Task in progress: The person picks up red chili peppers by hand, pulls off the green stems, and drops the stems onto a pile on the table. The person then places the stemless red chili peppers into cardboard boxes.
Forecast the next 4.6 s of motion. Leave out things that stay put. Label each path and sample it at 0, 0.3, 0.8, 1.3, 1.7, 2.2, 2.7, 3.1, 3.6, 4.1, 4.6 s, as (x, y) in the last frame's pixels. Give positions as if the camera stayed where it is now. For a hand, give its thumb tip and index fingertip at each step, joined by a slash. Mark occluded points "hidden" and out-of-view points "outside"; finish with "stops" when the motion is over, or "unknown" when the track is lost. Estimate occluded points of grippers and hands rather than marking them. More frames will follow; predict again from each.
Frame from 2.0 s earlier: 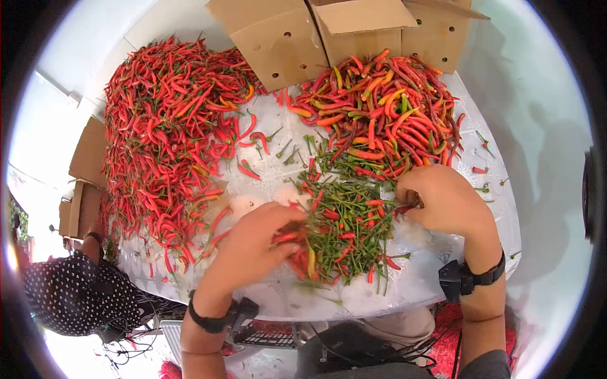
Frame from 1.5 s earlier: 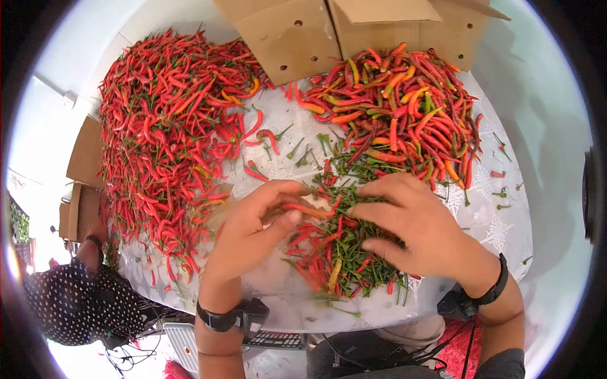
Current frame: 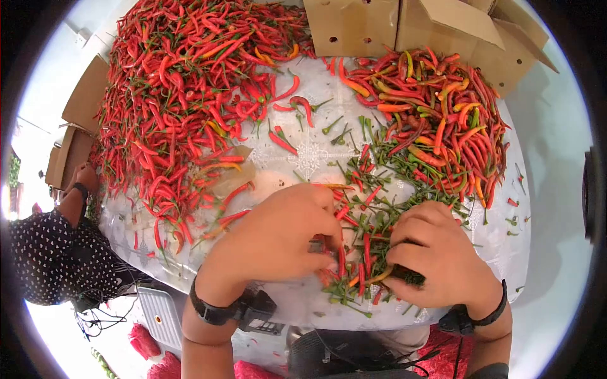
pile of green chili stems: (381, 242) (386, 242) (386, 250) (395, 245) (399, 256) (405, 249) stops
handful of red chilies: (337, 246) (337, 239) (350, 212) (344, 210) (336, 209) (364, 238) (366, 249) (346, 230) (335, 243) (342, 250) (346, 258)
left hand: (328, 264)/(331, 247) (346, 252)/(354, 236) (354, 227)/(358, 209) (351, 205)/(354, 161) (344, 196)/(344, 159) (378, 249)/(384, 223) (382, 262)/(384, 256) (358, 216)/(367, 209) (346, 264)/(350, 248) (330, 255)/(339, 243) (340, 265)/(350, 253)
right hand: (396, 279)/(396, 262) (419, 264)/(411, 255) (395, 258)/(389, 249) (380, 277)/(380, 258) (412, 240)/(405, 217) (399, 247)/(406, 235) (396, 254)/(404, 249) (409, 244)/(422, 228) (454, 231)/(441, 227) (435, 253)/(442, 246) (427, 226)/(430, 215)

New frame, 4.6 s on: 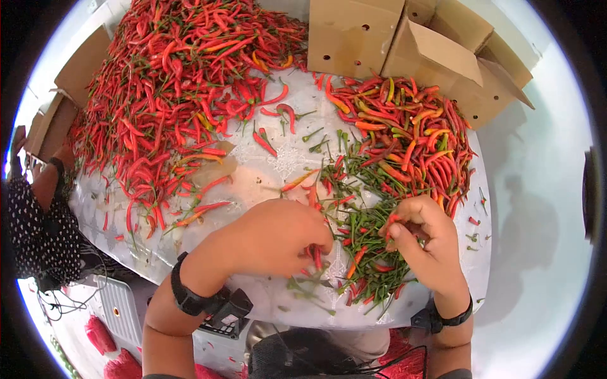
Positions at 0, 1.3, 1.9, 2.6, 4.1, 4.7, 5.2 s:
pile of green chili stems: (372, 246) (392, 231) (375, 276) stops
handful of red chilies: (315, 254) (265, 173) (306, 197) (271, 210) (300, 208) (271, 190) (315, 192)
left hand: (309, 260)/(319, 250) (268, 136)/(275, 154) (336, 208)/(327, 201) (294, 178)/(310, 191) (306, 159)/(328, 185) (282, 149)/(284, 169) (331, 194)/(326, 204)
right hand: (391, 228)/(395, 219) (318, 246)/(311, 237) (342, 220)/(348, 205) (335, 228)/(342, 217) (322, 214)/(324, 201) (340, 206)/(346, 193) (340, 214)/(350, 204)

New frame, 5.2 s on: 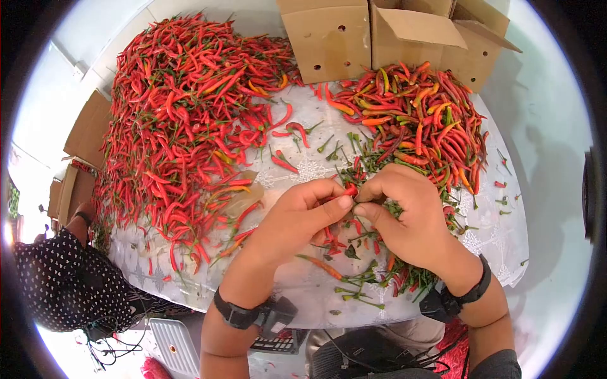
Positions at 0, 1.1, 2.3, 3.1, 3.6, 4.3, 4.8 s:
pile of green chili stems: (410, 265) (410, 265) (410, 265) (418, 256) (410, 252) (411, 260) (411, 260)
short orange chili: (391, 262) (391, 262) (391, 262) (391, 262) (380, 231) (365, 233) (345, 212)
handful of red chilies: (337, 197) (313, 180) (342, 228) (347, 198) (339, 194) (328, 189) (342, 203)
left hand: (351, 195)/(350, 206) (320, 186)/(325, 185) (346, 240)/(349, 235) (354, 210)/(351, 204) (347, 198)/(346, 204) (346, 202)/(343, 197) (361, 221)/(360, 219)
right hand: (364, 211)/(371, 200) (355, 217)/(354, 207) (369, 227)/(364, 233) (406, 220)/(402, 213) (405, 225)/(400, 210) (394, 223)/(391, 214) (377, 222)/(378, 211)

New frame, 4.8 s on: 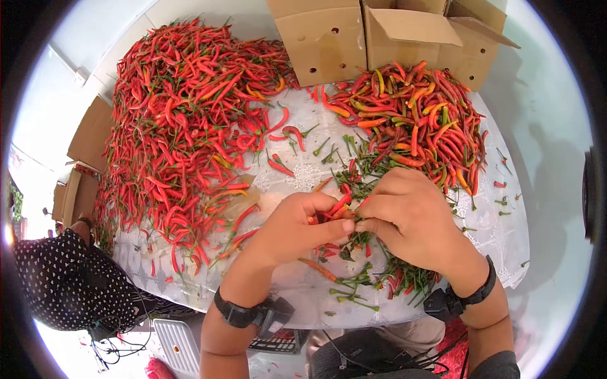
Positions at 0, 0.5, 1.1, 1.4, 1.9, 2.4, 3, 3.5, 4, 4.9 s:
short orange chili: (337, 216) (329, 228) (288, 194) (284, 183) (277, 173) (295, 173) (294, 193) (314, 208) (318, 195) (276, 173)
long orange-red chili with greenish tip: (319, 269) (319, 269) (319, 269) (319, 269) (319, 269) (319, 269) (319, 269) (324, 239) (319, 208) hidden
handful of red chilies: (334, 207) (331, 222) (285, 187) (283, 188) (278, 180) (290, 188) (293, 185) (308, 205) (319, 200) (274, 179)
left hand: (352, 225)/(352, 223) (347, 242)/(348, 245) (288, 172)/(301, 174) (295, 177)/(299, 172) (290, 168)/(290, 170) (304, 176)/(305, 178) (284, 164)/(306, 174) (312, 180)/(323, 186) (341, 214)/(335, 201) (287, 171)/(289, 170)
right hand: (369, 225)/(369, 215) (360, 238)/(365, 232) (355, 231)/(366, 224) (337, 228)/(341, 215) (344, 225)/(342, 211) (328, 258)/(334, 244) (327, 284)/(337, 262) (347, 245)/(350, 228) (355, 215)/(366, 201) (366, 211)/(367, 203)

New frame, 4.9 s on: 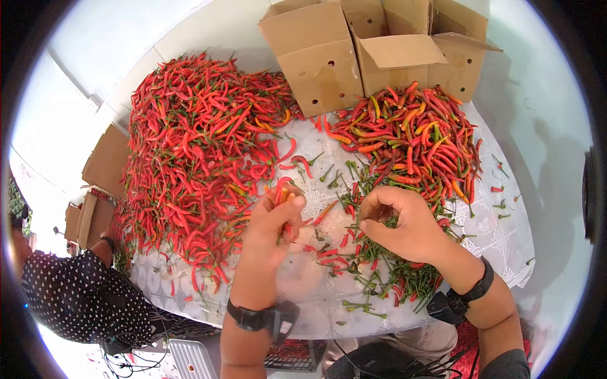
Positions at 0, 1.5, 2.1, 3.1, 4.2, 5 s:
pile of green chili stems: (396, 265) (396, 265) (396, 265) (396, 265) (407, 249) (407, 252)
short orange chili: (287, 199) (323, 226) (295, 223) hidden hidden hidden
long orange-red chili with greenish tip: hidden (333, 213) (290, 218) hidden hidden hidden
handful of red chilies: (285, 204) (326, 221) (293, 217) (352, 119) hidden hidden
left hand: (296, 196)/(298, 196) (356, 227)/(344, 218) (289, 189)/(298, 199) (347, 91)/(349, 94) (374, 246)/(375, 233) (393, 254)/(389, 231)
right hand: (366, 227)/(367, 220) (358, 234)/(361, 228) (379, 244)/(368, 229) (431, 230)/(432, 208) (434, 238)/(429, 234) (426, 254)/(424, 245)

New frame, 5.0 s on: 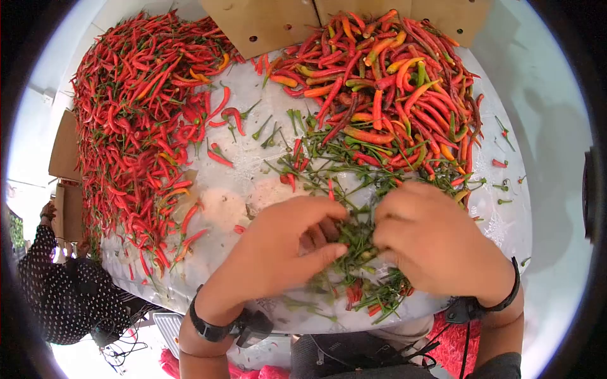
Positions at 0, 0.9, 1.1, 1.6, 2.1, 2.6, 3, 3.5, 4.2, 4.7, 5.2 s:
pile of green chili stems: (362, 251) (361, 268) stops
small red chili: hidden (377, 229) (323, 194) (300, 208) (285, 158) (338, 225) (344, 276) (338, 229) (333, 206) hidden hidden
left hand: (341, 252)/(339, 217) (359, 244)/(357, 230) (326, 214)/(327, 186) (325, 208)/(324, 208) (276, 161)/(289, 176) (357, 251)/(357, 235) (352, 304)/(362, 290) (347, 245)/(343, 233) (317, 202)/(347, 191) (262, 165)/(281, 155) (216, 148)/(241, 141)
right hand: (392, 253)/(389, 243) (405, 239)/(401, 227) (448, 220)/(460, 210) (432, 228)/(433, 223) (432, 234)/(432, 219) (376, 245)/(377, 236) (371, 297)/(377, 287) (372, 239)/(378, 242) (362, 225)/(349, 200) unknown

